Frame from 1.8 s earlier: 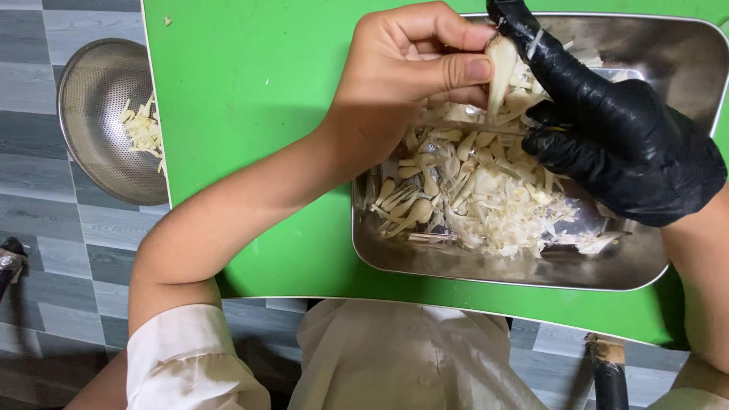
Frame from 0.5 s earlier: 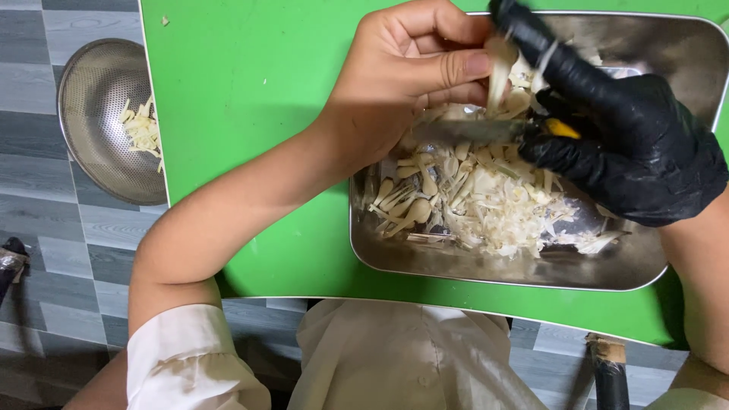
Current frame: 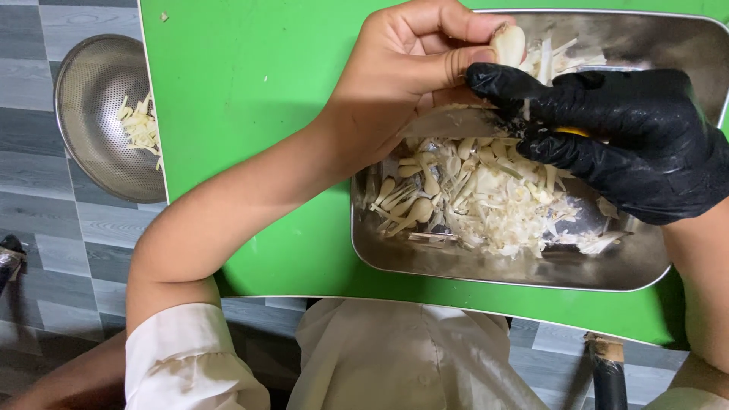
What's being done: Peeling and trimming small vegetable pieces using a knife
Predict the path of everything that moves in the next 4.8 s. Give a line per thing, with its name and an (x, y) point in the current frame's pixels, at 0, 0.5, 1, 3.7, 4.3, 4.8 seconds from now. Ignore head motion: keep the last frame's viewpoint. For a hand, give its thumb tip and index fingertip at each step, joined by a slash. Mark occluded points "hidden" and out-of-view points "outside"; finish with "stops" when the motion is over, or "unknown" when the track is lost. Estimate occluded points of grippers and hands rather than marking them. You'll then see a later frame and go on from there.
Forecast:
small knife with yellow handle: (507, 123) (506, 127) (506, 134) (575, 66) (516, 119) (535, 88)
small white bulb with stem: (508, 49) (521, 57) (520, 47) (507, 68) (507, 50) (510, 45)
left hand: (491, 59)/(499, 32) (500, 69)/(514, 37) (497, 68)/(520, 27) (492, 66)/(519, 30) (490, 55)/(506, 21) (495, 48)/(527, 13)
right hand: (534, 151)/(522, 93) (545, 143)/(549, 101) (525, 151)/(521, 76) (568, 100)/(576, 24) (530, 130)/(558, 10) (556, 126)/(614, 0)

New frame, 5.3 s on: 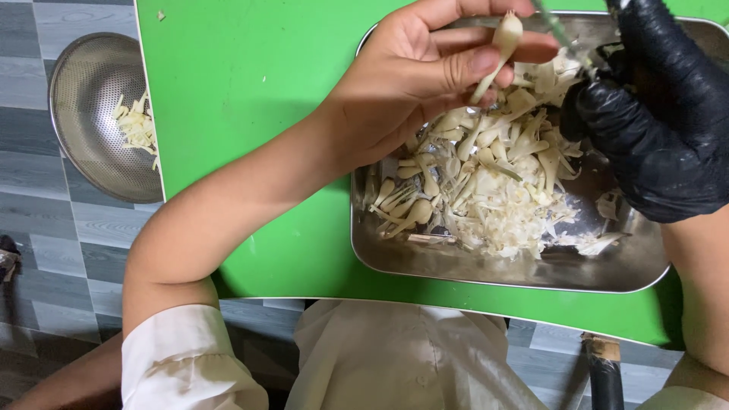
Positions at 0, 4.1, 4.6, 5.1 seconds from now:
small knife with yellow handle: (575, 51) hidden hidden (544, 94)
small white bulb with stem: (503, 46) (520, 30) (517, 25) (504, 38)
left hand: (500, 63)/(531, 15) (488, 27)/(512, 2) (490, 59)/(509, 7) (496, 77)/(511, 15)

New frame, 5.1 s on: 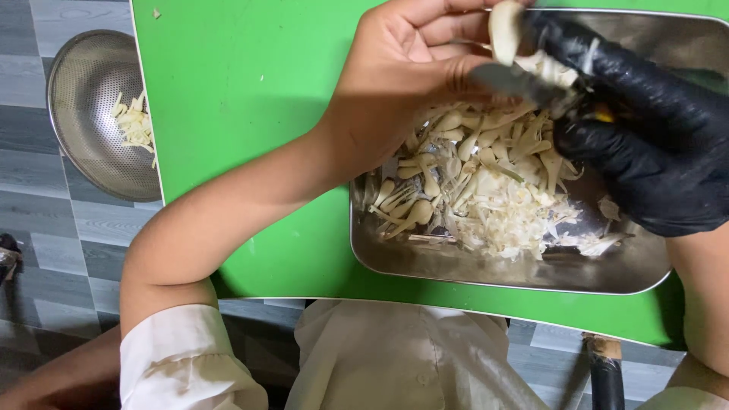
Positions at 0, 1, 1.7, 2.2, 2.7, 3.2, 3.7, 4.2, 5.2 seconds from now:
small knife with yellow handle: (547, 92) (529, 72) hidden hidden hidden (542, 91) (534, 93) (540, 82) (514, 112)
small white bulb with stem: (506, 34) (514, 19) (529, 79) (534, 61) (529, 54) (534, 59) (536, 56) (522, 42) (509, 66)
left hand: (498, 75)/(513, 11) (503, 88)/(511, 19) (515, 123)/(552, 43) (507, 92)/(563, 33) (514, 102)/(541, 29) (515, 111)/(541, 33) (519, 99)/(554, 30) (500, 68)/(525, 7) (496, 81)/(498, 43)
right hand: (550, 129)/(564, 19) (558, 106)/(557, 46) unknown

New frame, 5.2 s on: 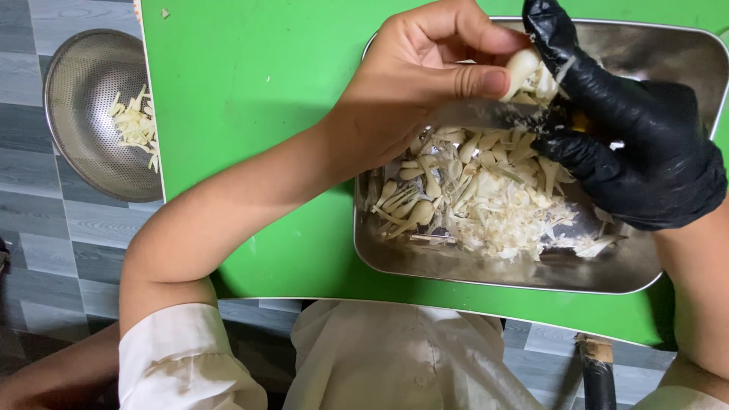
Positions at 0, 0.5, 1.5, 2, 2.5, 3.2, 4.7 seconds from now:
small knife with yellow handle: (518, 116) (511, 119) (505, 132) (511, 119) (539, 78) (525, 95) (544, 74)
small white bulb with stem: (519, 71) (517, 68) (514, 67) (520, 64) (540, 38) (531, 56) (512, 76)
left hand: (507, 83)/(508, 49) (506, 78)/(509, 47) (502, 80)/(510, 42) (502, 72)/(516, 40) (505, 52)/(531, 23) (523, 67)/(529, 42) (528, 95)/(525, 82)
right hand: (536, 137)/(550, 30) (539, 134)/(553, 29) (538, 145)/(556, 30) (545, 134)/(566, 21) (563, 104)/(591, 15) (551, 122)/(563, 25) (559, 116)/(555, 49)

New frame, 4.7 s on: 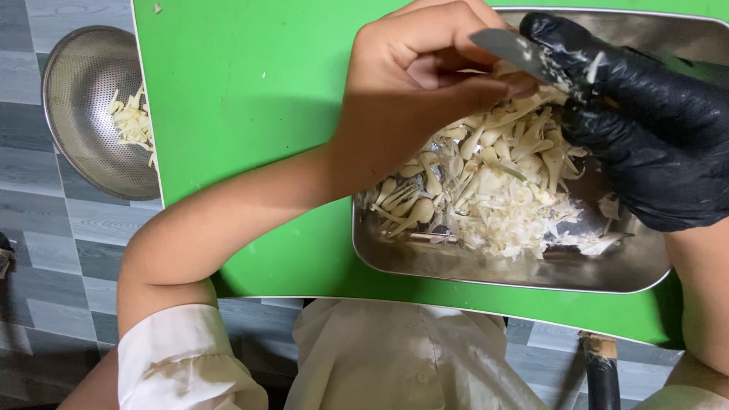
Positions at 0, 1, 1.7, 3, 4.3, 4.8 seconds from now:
small knife with yellow handle: (544, 66) (513, 84) (524, 83) (532, 69) (532, 48) (570, 73)
small white bulb with stem: (509, 68) hidden (515, 68) (509, 77) (500, 60) (518, 28)
left hand: (525, 88)/(522, 75) (514, 88)/(512, 82) (516, 87)/(515, 71) (518, 84)/(509, 84) (505, 79)/(507, 34) (495, 42)/(509, 7)
right hand: (560, 110)/(555, 39) (559, 111)/(557, 67) (559, 112)/(549, 65) (558, 123)/(562, 65) (557, 96)/(563, 31) (573, 119)/(621, 10)

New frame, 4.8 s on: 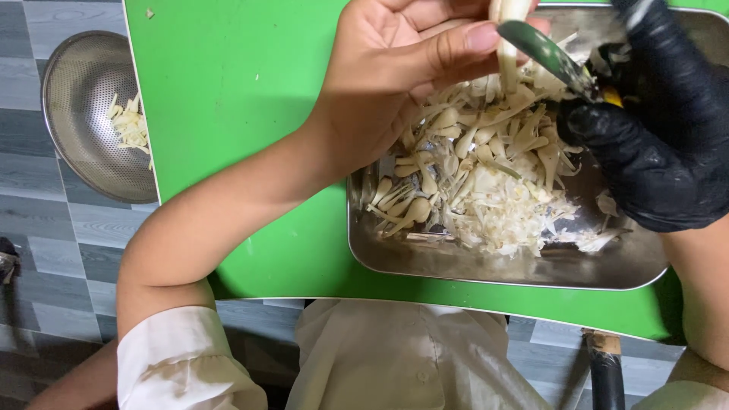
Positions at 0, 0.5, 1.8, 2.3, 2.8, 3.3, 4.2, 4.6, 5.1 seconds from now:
small knife with yellow handle: (566, 68) (508, 75) hidden hidden (628, 27) (518, 82) (596, 33) (515, 106) (523, 91)
small white bulb with stem: (509, 25) (503, 57) (528, 85) (509, 67) (500, 65) (519, 61) (515, 82) (512, 56) (515, 66)
left hand: (486, 39)/(500, 4) (496, 88)/(518, 8) (511, 89)/(532, 19) (506, 81)/(541, 11) (504, 80)/(536, 23) (510, 85)/(541, 45) (515, 107)/(549, 64) (505, 101)/(529, 31) (508, 100)/(518, 57)
right hand: (569, 115)/(617, 4) (542, 109)/(538, 63) unknown

